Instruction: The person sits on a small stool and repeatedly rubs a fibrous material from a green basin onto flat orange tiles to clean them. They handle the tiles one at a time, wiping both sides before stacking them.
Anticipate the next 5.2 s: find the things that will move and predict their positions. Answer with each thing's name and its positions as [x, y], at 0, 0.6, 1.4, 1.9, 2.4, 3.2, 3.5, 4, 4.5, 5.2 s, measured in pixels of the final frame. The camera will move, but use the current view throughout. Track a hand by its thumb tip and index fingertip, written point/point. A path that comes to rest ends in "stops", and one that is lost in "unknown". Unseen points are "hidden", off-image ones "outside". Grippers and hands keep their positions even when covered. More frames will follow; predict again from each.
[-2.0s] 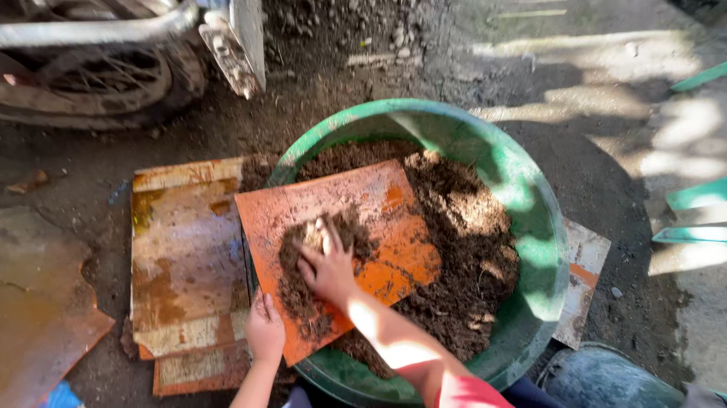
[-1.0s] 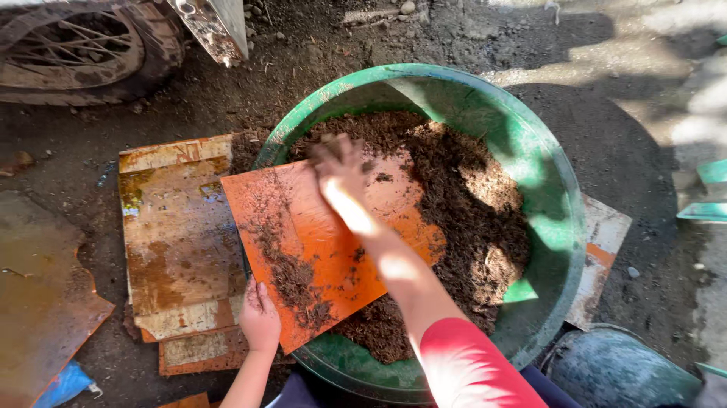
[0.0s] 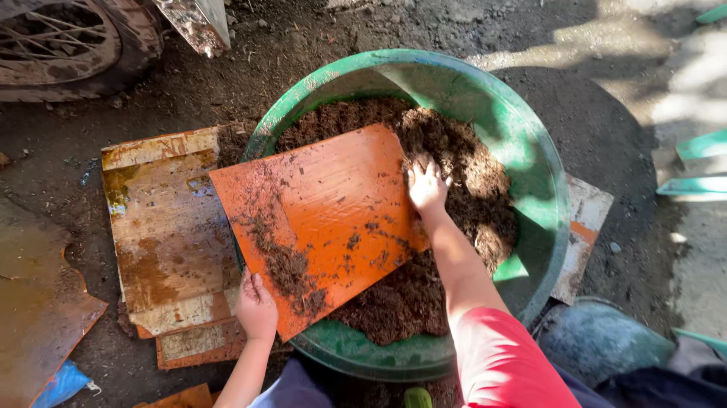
large orange tile: [318, 224] [320, 213] [314, 207] [328, 217] [332, 207] [331, 206] [327, 208] [319, 204] stops
handful of brown fiber: [425, 168] [489, 212] [342, 230] [348, 155] [263, 184] [284, 179] [263, 197] [329, 277] [284, 256] [310, 195]
left hand: [258, 278]/[249, 269] [263, 259]/[255, 251] [261, 257]/[251, 249] [269, 264]/[262, 257] [270, 254]/[261, 245] [270, 255]/[264, 246] [263, 261]/[260, 252] [259, 256]/[254, 248] [254, 259]/[252, 252] [252, 271]/[254, 257]
right hand: [411, 171]/[415, 159] [453, 248]/[479, 203] [327, 245]/[341, 210] [325, 159]/[347, 128] [267, 184]/[240, 178] [287, 167]/[266, 165] [273, 204]/[253, 183] [342, 287]/[320, 279] [289, 266]/[272, 243] [292, 201]/[302, 180]

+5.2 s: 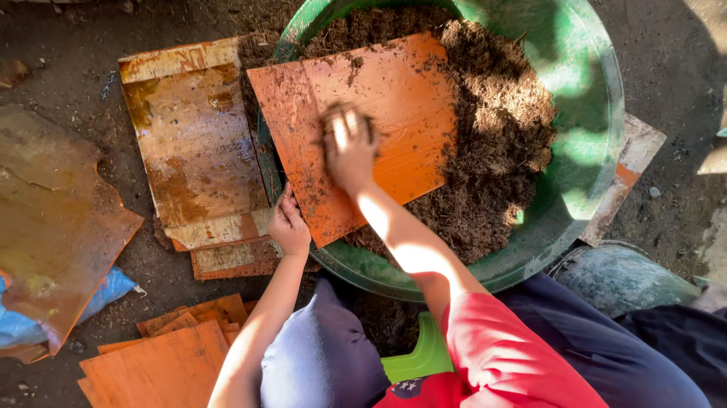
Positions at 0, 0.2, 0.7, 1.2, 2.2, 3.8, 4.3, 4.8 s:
large orange tile: [352, 134] [356, 132] [353, 133] [355, 139] [335, 149] hidden hidden hidden
handful of brown fiber: [344, 125] [337, 199] [307, 140] [393, 144] [423, 69] hidden hidden hidden
left hand: [287, 200]/[288, 186] [286, 198]/[289, 186] [283, 200]/[287, 187] [286, 196]/[287, 183] [285, 195]/[275, 196] unknown
right hand: [326, 131]/[336, 109] [325, 213]/[316, 199] [307, 159]/[299, 136] [388, 164]/[392, 138] [415, 72]/[414, 59] [449, 120]/[443, 87] [451, 125]/[445, 93] [466, 100]/[455, 79]

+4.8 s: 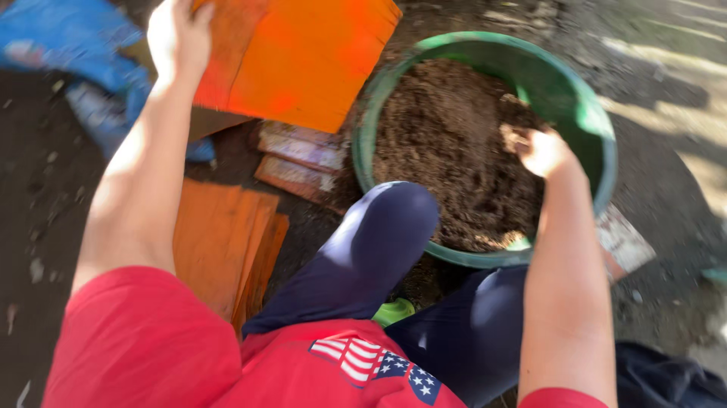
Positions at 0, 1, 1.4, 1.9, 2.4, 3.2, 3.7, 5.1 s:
large orange tile: hidden [159, 291] [238, 199] stops
small orange tile with tan back: [304, 130] [304, 130] [304, 130] [319, 101] [314, 63] [443, 134] [427, 163] [427, 168]
right hand: [510, 140]/[507, 128] [500, 138]/[503, 125] [447, 144]/[444, 133] [468, 148]/[467, 138] [491, 145]/[488, 132] [500, 238]/[511, 232] [415, 247]/[441, 231] [446, 169]/[452, 157]

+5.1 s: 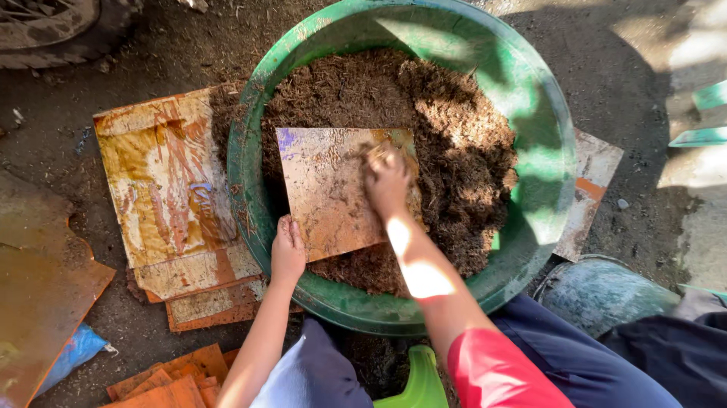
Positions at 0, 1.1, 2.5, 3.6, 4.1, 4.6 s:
handful of brown fiber: [383, 159] [358, 171] [453, 156] [338, 203] [423, 186] [413, 152]
left hand: [294, 223]/[291, 216] [300, 232]/[297, 225] [304, 229]/[298, 222] [301, 231]/[296, 226] [295, 239]/[288, 236] [298, 238]/[292, 233]
right hand: [366, 170]/[364, 152] [352, 182]/[348, 160] [437, 166]/[437, 151] [324, 227]/[321, 205] [417, 197]/[408, 178] [398, 160]/[408, 148]

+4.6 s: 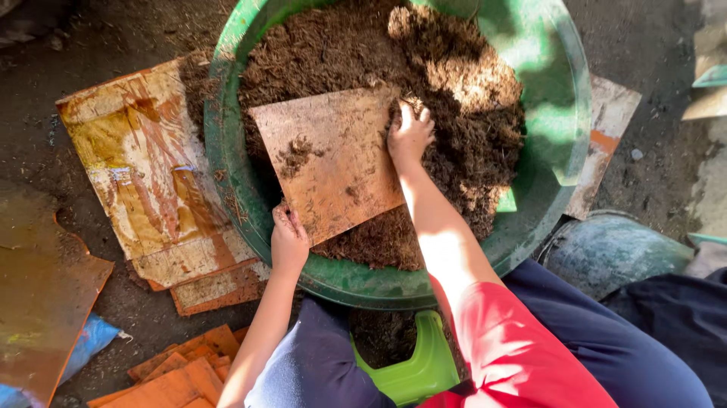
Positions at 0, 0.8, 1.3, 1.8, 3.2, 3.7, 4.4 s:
small orange tile with tan back: [332, 161] [340, 157] [343, 157] [337, 161] [347, 158] [337, 160] [366, 129]
handful of brown fiber: [409, 111] [380, 128] [370, 196] [332, 129] [290, 140] [375, 139] [460, 129]
left hand: [294, 213]/[287, 208] [298, 204]/[285, 196] [295, 207]/[298, 214] [302, 210]/[288, 201] [308, 215]/[294, 206] [305, 214]/[291, 205] [325, 187]/[350, 171]
right hand: [393, 121]/[404, 106] [370, 139]/[373, 135] [356, 203]/[356, 204] [337, 147]/[333, 128] [299, 151]/[303, 137] [372, 149]/[371, 138] [439, 155]/[443, 119]

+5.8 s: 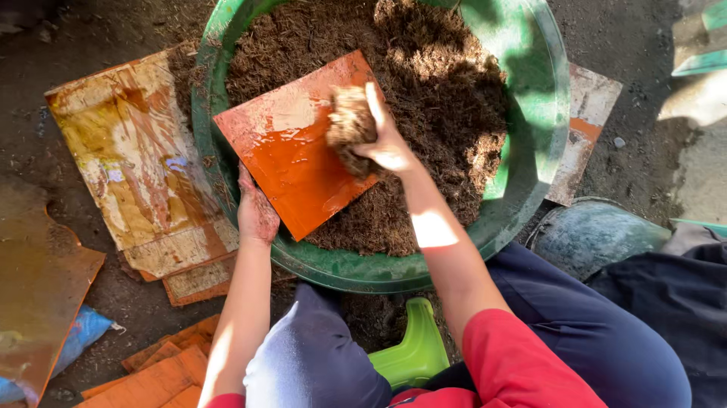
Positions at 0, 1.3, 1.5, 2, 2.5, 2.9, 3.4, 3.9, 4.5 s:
small orange tile with tan back: [304, 145] [308, 148] [310, 149] [323, 148] [327, 147] [335, 148] [329, 151] [323, 149] [330, 140]
handful of brown fiber: [352, 127] [333, 162] [405, 124] [418, 91] [301, 169] [298, 98] [361, 133] [359, 80] [308, 158]
left hand: [238, 180]/[247, 154] [258, 192]/[286, 178] [260, 196]/[287, 180] [259, 195]/[277, 178] [269, 187]/[275, 166] [292, 182]/[286, 173] [292, 188]/[293, 179] [269, 189]/[291, 173] [285, 180]/[283, 163]
right hand: [350, 148]/[371, 85] [329, 182]/[322, 166] [387, 140]/[381, 122] [406, 106]/[398, 90] [307, 181]/[293, 161] [286, 103]/[280, 94] [359, 120]/[357, 116] [351, 85]/[349, 68] [304, 178]/[287, 158]

